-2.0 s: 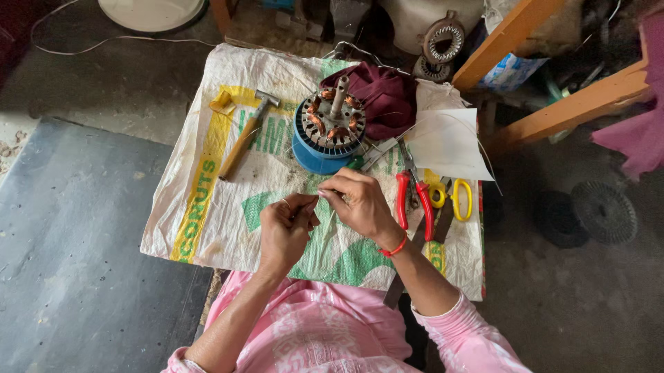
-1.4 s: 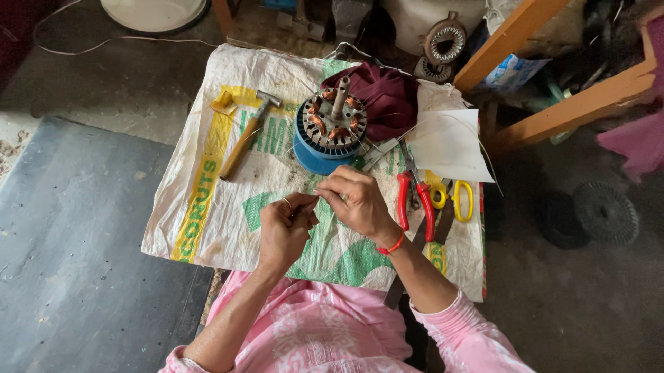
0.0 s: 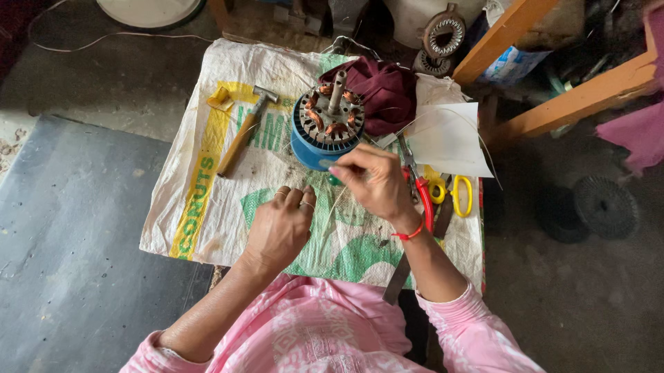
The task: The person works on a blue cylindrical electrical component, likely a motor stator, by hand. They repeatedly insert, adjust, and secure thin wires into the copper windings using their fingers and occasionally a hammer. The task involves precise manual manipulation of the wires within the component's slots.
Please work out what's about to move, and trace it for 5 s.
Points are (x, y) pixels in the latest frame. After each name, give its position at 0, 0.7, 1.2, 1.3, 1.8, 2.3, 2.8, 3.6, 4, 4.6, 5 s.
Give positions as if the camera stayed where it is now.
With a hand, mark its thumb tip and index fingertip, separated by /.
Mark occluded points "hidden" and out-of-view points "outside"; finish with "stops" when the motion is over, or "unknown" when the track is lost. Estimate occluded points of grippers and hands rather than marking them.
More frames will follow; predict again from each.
small razor blade: (326, 163) (310, 186) (314, 169) (314, 166) (317, 150) (325, 150) (324, 147) (308, 157) (322, 143) (331, 167) (318, 172)
left hand: (294, 212)/(305, 186) (303, 209)/(304, 193) (289, 216)/(301, 185) (295, 222)/(303, 187) (292, 223)/(302, 190) (306, 205)/(314, 200) (295, 194)/(304, 188) (297, 199)/(304, 196) (299, 199)/(305, 198) (303, 199)/(310, 197) (294, 214)/(308, 197)
right hand: (335, 169)/(337, 168) (318, 184)/(321, 180) (325, 188)/(334, 186) (316, 187)/(322, 184) (322, 154)/(326, 152) (330, 152)/(337, 154) (327, 149)/(327, 151) (313, 160)/(314, 164) (326, 145)/(327, 149) (334, 169)/(336, 169) (320, 170)/(324, 171)

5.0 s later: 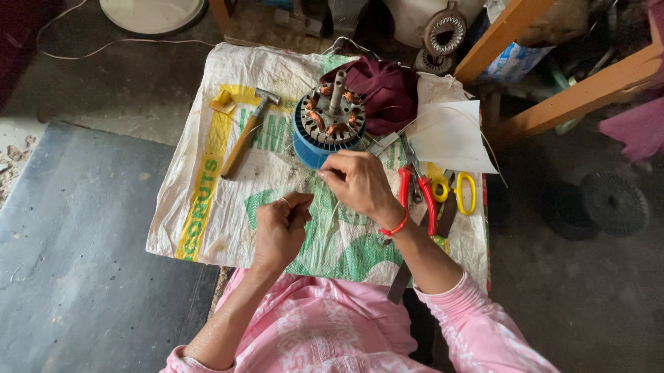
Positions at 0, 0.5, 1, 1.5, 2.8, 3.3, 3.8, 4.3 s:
small razor blade: (319, 172) (315, 193) (317, 176) (318, 156) (320, 140) (303, 172) (307, 184) hidden
left hand: (296, 215)/(310, 197) (301, 209)/(310, 200) (305, 207)/(315, 199) (308, 204)/(317, 202) (296, 196)/(306, 194) (294, 195)/(303, 193) (298, 199)/(306, 198) (305, 218)/(316, 197)
right hand: (321, 169)/(325, 171) (317, 192)/(319, 189) (319, 176)/(322, 178) (325, 161)/(324, 166) (326, 143)/(326, 144) (313, 180)/(313, 177) (318, 189)/(316, 186) (329, 189)/(332, 184)

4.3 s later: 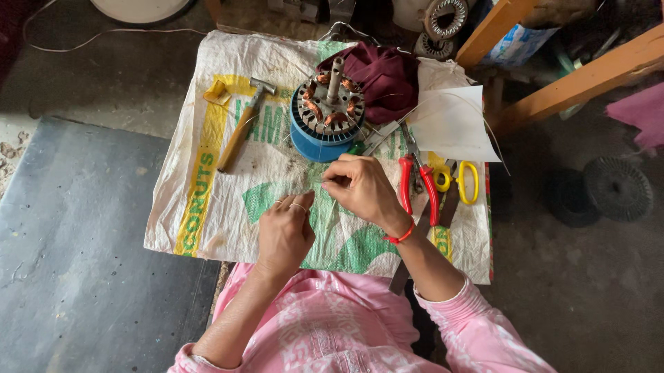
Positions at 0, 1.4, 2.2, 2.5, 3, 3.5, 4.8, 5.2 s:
small razor blade: hidden (324, 148) (315, 189) (322, 178) (323, 139) (319, 145) (307, 146) (301, 168)
left hand: (301, 215)/(311, 194) (295, 211)/(300, 188) (288, 215)/(297, 192) (300, 206)/(310, 196) (306, 201)/(314, 197) (310, 201)/(317, 199) (293, 192)/(302, 191) (291, 196)/(303, 194)
right hand: (324, 184)/(327, 179) (334, 156)/(338, 157) (320, 189)/(322, 184) (325, 180)/(327, 178) (326, 143)/(330, 149) (324, 147)/(327, 151) (309, 149)/(311, 151) (306, 173)/(308, 172)

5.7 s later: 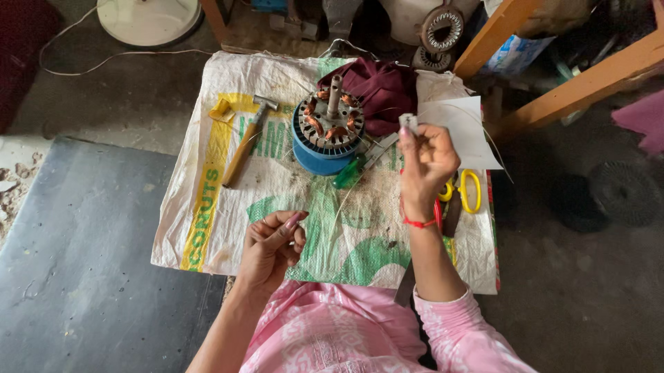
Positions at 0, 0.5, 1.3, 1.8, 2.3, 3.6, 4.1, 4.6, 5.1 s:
motor stator on blue cylindrical base: (328, 130) (328, 130) (334, 126) (332, 126) (332, 129) (343, 128) stops
small razor blade: (408, 122) (376, 146) stops
left hand: (291, 220)/(303, 216) (328, 214)/(332, 209) (338, 159)/(305, 142) (345, 154)/(301, 128) (326, 155)/(308, 117) (303, 157)/(294, 135) (342, 139)/(343, 130) (310, 130)/(308, 129) (313, 124)/(302, 119)
right hand: (406, 133)/(409, 134) (370, 150)/(378, 153) stops

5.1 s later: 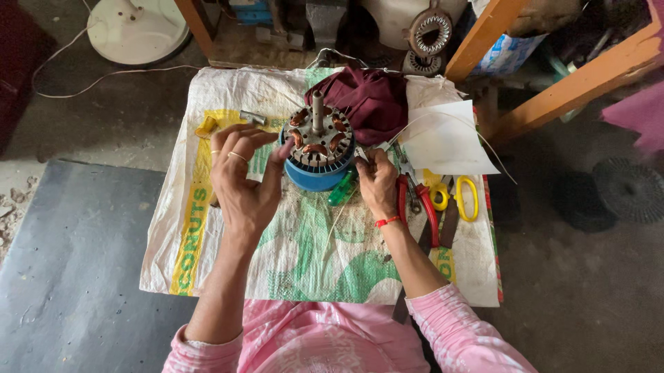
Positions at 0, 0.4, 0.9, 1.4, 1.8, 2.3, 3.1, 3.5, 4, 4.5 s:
small razor blade: (360, 153) (362, 155) (365, 153) (365, 153) (365, 153) (362, 153) (363, 152) (364, 150) (372, 182) (339, 158)
left hand: (285, 146)/(274, 140) (316, 135)/(310, 134) (332, 140)/(329, 121) (334, 193)/(336, 184) (315, 182)/(329, 190) (338, 155)/(345, 159) (331, 162)/(337, 150) (332, 178)/(331, 180) (311, 181)/(322, 186) (289, 182)/(312, 160)
right hand: (358, 161)/(364, 162) (360, 161)/(366, 160) (363, 160)/(368, 159) (363, 159)/(369, 158) (363, 159)/(369, 158) (359, 159)/(365, 157) (360, 158)/(366, 157) (361, 157)/(366, 157) (369, 183)/(370, 183) (339, 164)/(344, 162)

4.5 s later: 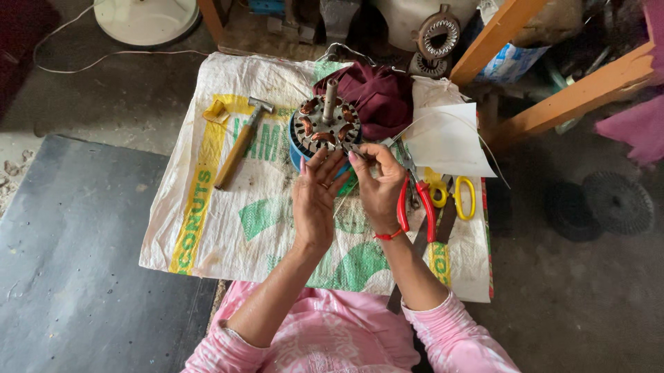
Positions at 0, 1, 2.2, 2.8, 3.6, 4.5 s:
left hand: (303, 167)/(325, 150) (326, 169)/(339, 163) (302, 167)/(323, 149) (301, 165)/(323, 150) (299, 172)/(323, 157) (300, 170)/(319, 152)

